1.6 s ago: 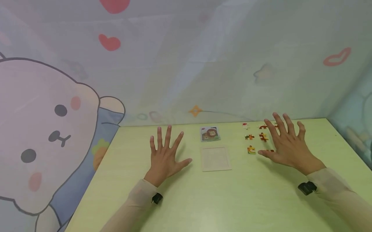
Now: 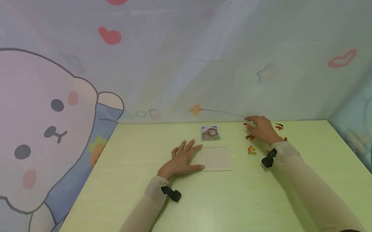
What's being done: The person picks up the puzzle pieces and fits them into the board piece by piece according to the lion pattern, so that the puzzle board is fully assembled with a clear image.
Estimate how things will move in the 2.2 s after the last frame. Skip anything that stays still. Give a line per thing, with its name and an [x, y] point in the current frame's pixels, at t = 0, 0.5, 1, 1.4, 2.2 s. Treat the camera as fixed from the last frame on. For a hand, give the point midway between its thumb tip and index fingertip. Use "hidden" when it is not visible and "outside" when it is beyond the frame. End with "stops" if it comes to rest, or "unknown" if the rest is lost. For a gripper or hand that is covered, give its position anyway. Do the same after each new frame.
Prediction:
white puzzle piece with pink spot: [245, 126] [246, 125] [247, 124] [249, 122] [230, 133]
right hand: [240, 123] [241, 125] [242, 124] [244, 121] [227, 130]

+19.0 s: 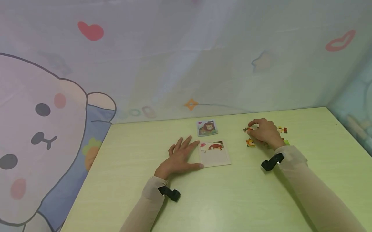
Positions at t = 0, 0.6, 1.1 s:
green and orange puzzle piece: hidden [248, 129] [239, 130]

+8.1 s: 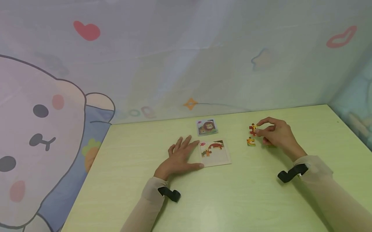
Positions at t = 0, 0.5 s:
red and yellow lion face puzzle piece: [253, 130] [237, 141]
right hand: [250, 128] [236, 139]

